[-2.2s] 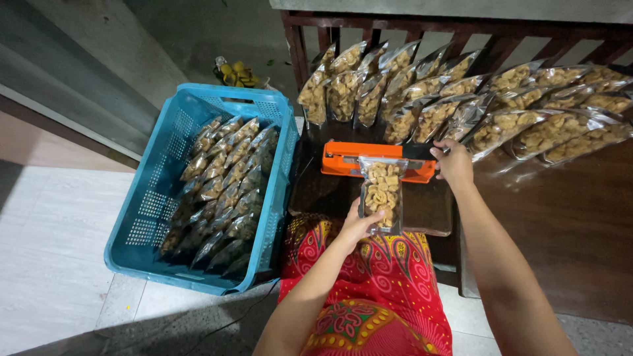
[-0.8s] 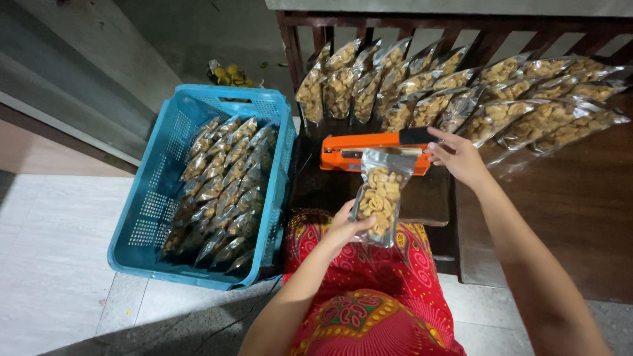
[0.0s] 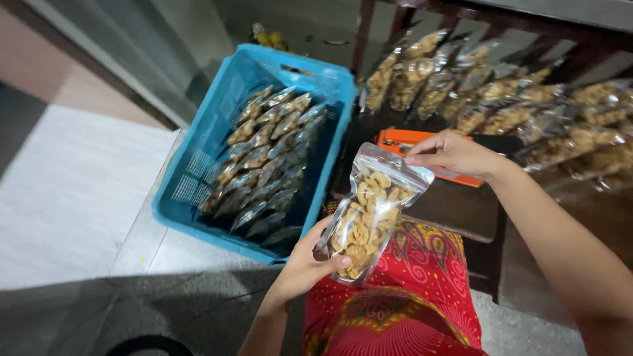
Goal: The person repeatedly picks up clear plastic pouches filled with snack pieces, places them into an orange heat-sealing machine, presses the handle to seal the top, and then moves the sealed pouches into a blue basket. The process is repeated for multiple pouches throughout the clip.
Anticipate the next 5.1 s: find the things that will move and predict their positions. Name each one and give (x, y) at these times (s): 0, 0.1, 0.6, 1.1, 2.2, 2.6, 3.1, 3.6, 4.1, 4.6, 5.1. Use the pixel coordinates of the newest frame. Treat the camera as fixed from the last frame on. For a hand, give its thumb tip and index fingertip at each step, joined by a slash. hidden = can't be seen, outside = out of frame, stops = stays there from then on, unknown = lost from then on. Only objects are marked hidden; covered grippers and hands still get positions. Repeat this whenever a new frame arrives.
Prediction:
clear pouch of snack pieces: (372, 215) (361, 215) (290, 193) (274, 237) (286, 222) stops
clear pouch of snack pieces: (467, 121) (467, 121) (467, 121) (467, 121) (470, 128) (479, 132) (443, 200) (423, 200) stops
left hand: (349, 259)/(342, 218) (338, 259)/(331, 219) (274, 223)/(263, 190) (250, 244)/(252, 230) (253, 214)/(253, 212) (341, 192)/(336, 177) (444, 215)/(437, 203) (427, 205)/(421, 198) stops
right hand: (414, 163)/(405, 163) (398, 163)/(389, 162) (315, 189)/(275, 179) (291, 235)/(283, 229) (494, 116)/(487, 115) (540, 114)/(523, 104) (487, 147)/(491, 133) (495, 150)/(498, 145) (493, 153)/(497, 148) (493, 158)/(496, 157) (488, 160)/(492, 159)

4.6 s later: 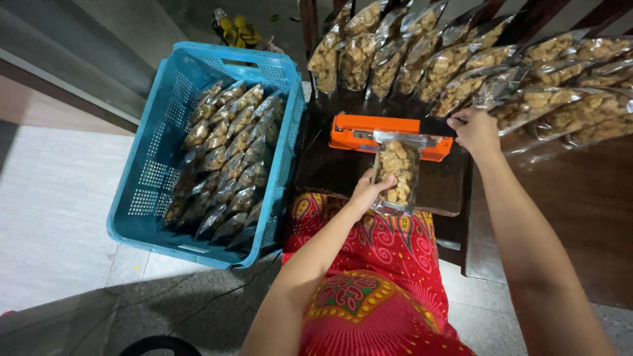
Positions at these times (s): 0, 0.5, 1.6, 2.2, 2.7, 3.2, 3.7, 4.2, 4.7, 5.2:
left hand: (394, 177)/(389, 172) (390, 178)/(386, 172) (396, 211)/(389, 171) (393, 207)/(389, 171) (394, 208)/(389, 171) (393, 208)/(389, 172) (394, 208)/(390, 172) (392, 209)/(390, 172) (393, 208)/(390, 172) (395, 204)/(393, 168)
right hand: (449, 121)/(454, 119) (446, 123)/(451, 122) (449, 125)/(457, 122) (443, 133)/(452, 120) stops

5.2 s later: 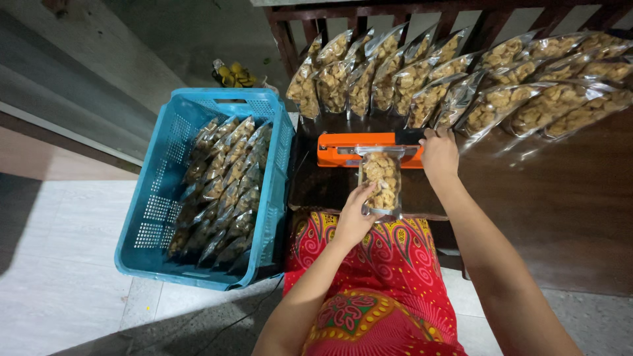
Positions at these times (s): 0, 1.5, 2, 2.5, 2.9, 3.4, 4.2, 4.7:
clear pouch of snack pieces: (380, 182) (295, 204) (238, 205) (260, 228) (259, 229) (260, 214) (260, 214) hidden
clear pouch of snack pieces: (427, 103) (427, 103) hidden hidden hidden hidden (459, 100) (404, 209)
left hand: (381, 216)/(375, 182) (242, 262)/(257, 239) (209, 237)/(208, 222) (242, 243)/(234, 223) (238, 247)/(242, 223) (261, 198)/(259, 180) (379, 154)/(369, 120) (393, 216)/(391, 198)
right hand: (421, 141)/(427, 134) (301, 193)/(285, 171) (226, 194)/(204, 202) (253, 218)/(248, 220) (250, 225)/(248, 221) (358, 131)/(348, 118) (493, 91)/(474, 85) (414, 152)/(414, 148)

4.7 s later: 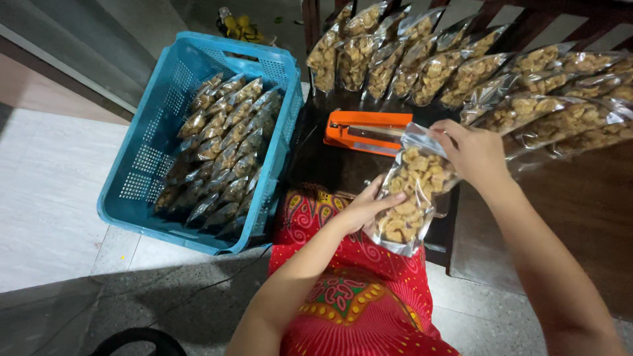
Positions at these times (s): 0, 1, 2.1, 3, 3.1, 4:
clear pouch of snack pieces: (412, 190) (387, 170) stops
left hand: (403, 195)/(400, 178) (385, 165)/(374, 162) (365, 211)/(380, 176) (386, 205)/(385, 175) (389, 202)/(386, 171) (378, 213)/(367, 169)
right hand: (436, 133)/(437, 129) (441, 128)/(453, 121) (439, 134)/(443, 125) (439, 143)/(440, 132) (439, 143)/(441, 131) (440, 148)/(442, 129)

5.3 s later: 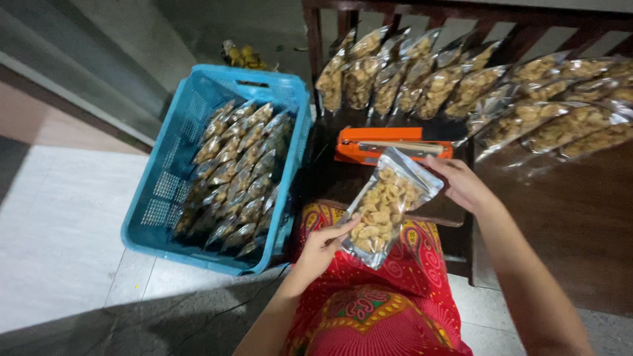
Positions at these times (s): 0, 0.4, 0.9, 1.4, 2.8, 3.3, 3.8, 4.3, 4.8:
clear pouch of snack pieces: (387, 208) (332, 202) (283, 198) (235, 191) hidden hidden hidden hidden hidden
clear pouch of snack pieces: (490, 109) (490, 109) (490, 109) (490, 109) (490, 109) (490, 109) (496, 107) (515, 70) (419, 185)
left hand: (346, 235)/(357, 218) (284, 258)/(305, 233) (242, 255)/(253, 237) (221, 218)/(221, 201) (282, 169)/(282, 158) (478, 135)/(471, 116) (483, 113)/(479, 116) (482, 60)/(480, 51) (393, 146)/(390, 135)
right hand: (433, 159)/(421, 164) (363, 174)/(356, 167) (310, 178)/(305, 165) (254, 170)/(228, 170) (424, 145)/(423, 132) (539, 169)/(542, 157) (528, 185)/(532, 171) (510, 178)/(517, 161) (421, 202)/(428, 183)

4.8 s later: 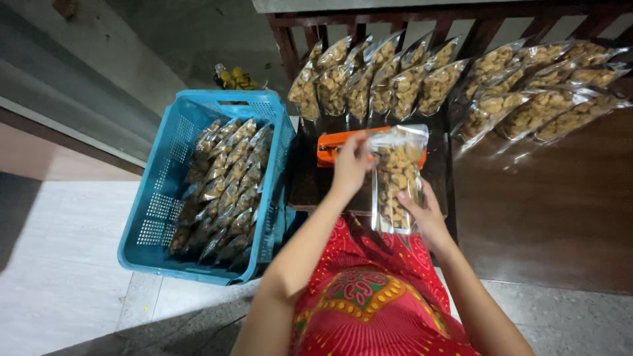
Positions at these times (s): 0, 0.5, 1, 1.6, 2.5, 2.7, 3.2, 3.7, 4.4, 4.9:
clear pouch of snack pieces: (398, 180) (386, 192) (375, 195) (374, 185) stops
left hand: (369, 145)/(366, 135) (385, 202)/(368, 180) (366, 201)/(356, 186) (369, 185)/(368, 177) (367, 183)/(364, 171) (367, 183)/(364, 172) (368, 185)/(361, 171) (369, 185)/(355, 173) (369, 185)/(354, 173) (371, 186)/(359, 171)
right hand: (400, 196)/(407, 177) (400, 191)/(399, 189) (400, 166)/(401, 160) (430, 134)/(429, 124) (425, 133)/(429, 133) stops

